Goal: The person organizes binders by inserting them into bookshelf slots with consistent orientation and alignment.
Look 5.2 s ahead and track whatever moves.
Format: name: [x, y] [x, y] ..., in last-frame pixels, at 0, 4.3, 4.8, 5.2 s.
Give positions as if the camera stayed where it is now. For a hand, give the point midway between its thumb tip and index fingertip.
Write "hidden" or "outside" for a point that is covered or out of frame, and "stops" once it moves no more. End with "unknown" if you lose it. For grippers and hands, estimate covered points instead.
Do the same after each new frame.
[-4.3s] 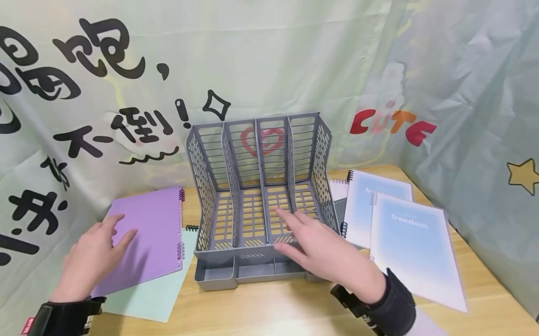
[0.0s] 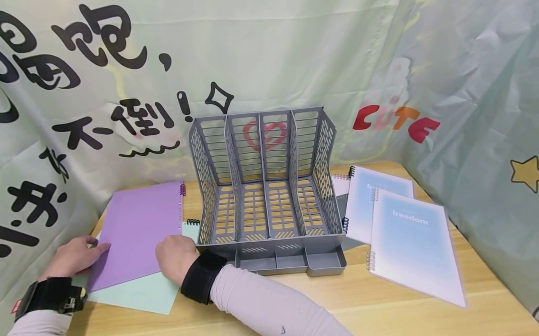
purple ring binder notebook: [141, 232] [115, 235] [113, 231] [111, 227]
left hand: [100, 247] [76, 253] stops
right hand: [170, 262] [164, 243] [160, 235] [156, 231]

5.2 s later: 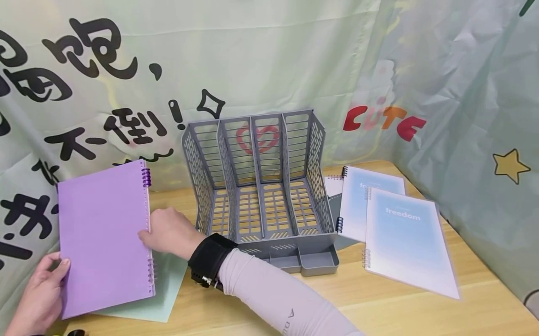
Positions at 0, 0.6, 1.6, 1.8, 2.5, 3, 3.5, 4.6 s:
purple ring binder notebook: [106, 235] [112, 233] [127, 226] [128, 225] [139, 219] [150, 213] [161, 206] [184, 197]
left hand: [71, 261] [84, 258] [103, 246] [107, 244] unknown
right hand: [152, 237] [145, 239] [147, 240] [153, 236] [161, 231] [174, 227] [187, 224] [215, 217]

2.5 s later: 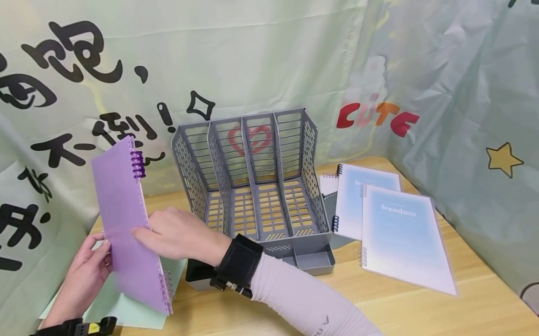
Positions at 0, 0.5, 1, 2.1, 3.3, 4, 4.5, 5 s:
purple ring binder notebook: [127, 226] [140, 219] [151, 211] [174, 201] [210, 184] [222, 181] [232, 181] [245, 182]
right hand: [151, 237] [164, 233] [177, 230] [205, 222] [246, 207] [245, 209] [252, 209] [278, 212]

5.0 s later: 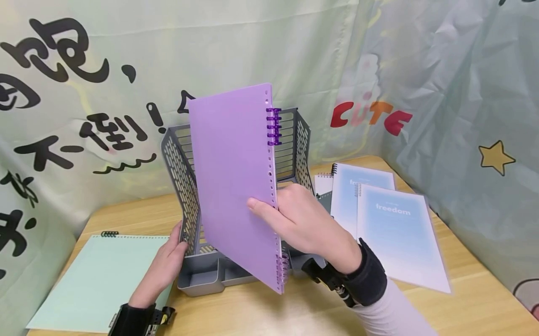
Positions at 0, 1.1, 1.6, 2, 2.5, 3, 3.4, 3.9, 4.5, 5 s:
purple ring binder notebook: [237, 184] [264, 180] [276, 177] [291, 174] [305, 171] [320, 167] [328, 167] [333, 162] [327, 152] [320, 145]
right hand: [271, 214] [301, 217] [299, 214] [317, 216] [320, 207] [333, 205] [339, 203] [344, 202] [335, 188] [340, 186]

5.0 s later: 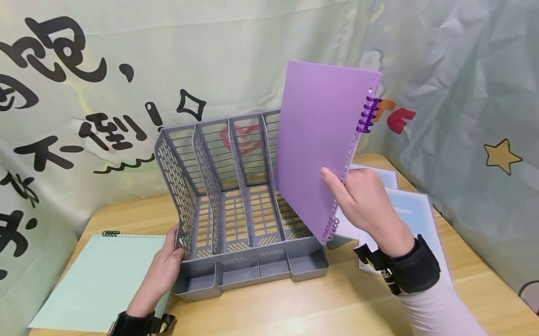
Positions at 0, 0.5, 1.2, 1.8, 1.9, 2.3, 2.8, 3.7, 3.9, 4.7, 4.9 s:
purple ring binder notebook: [321, 145] [319, 141] [314, 144] [312, 147] [312, 149] [311, 154] [311, 157] [310, 162] stops
right hand: [341, 186] [337, 182] [330, 186] [328, 191] [328, 192] [329, 196] [328, 199] [327, 203] [327, 203] [324, 202] [324, 201]

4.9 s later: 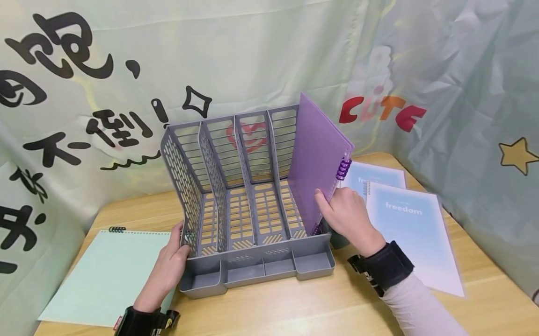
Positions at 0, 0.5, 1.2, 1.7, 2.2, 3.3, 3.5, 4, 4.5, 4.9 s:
left hand: [189, 232] [188, 233] [188, 232] [190, 232] [190, 230] [155, 242] [146, 247] [123, 255] [100, 265] [76, 280]
right hand: [330, 200] [332, 200] [328, 204] [330, 214] [327, 225] [260, 242] [244, 248] [211, 256] [178, 259] [161, 262]

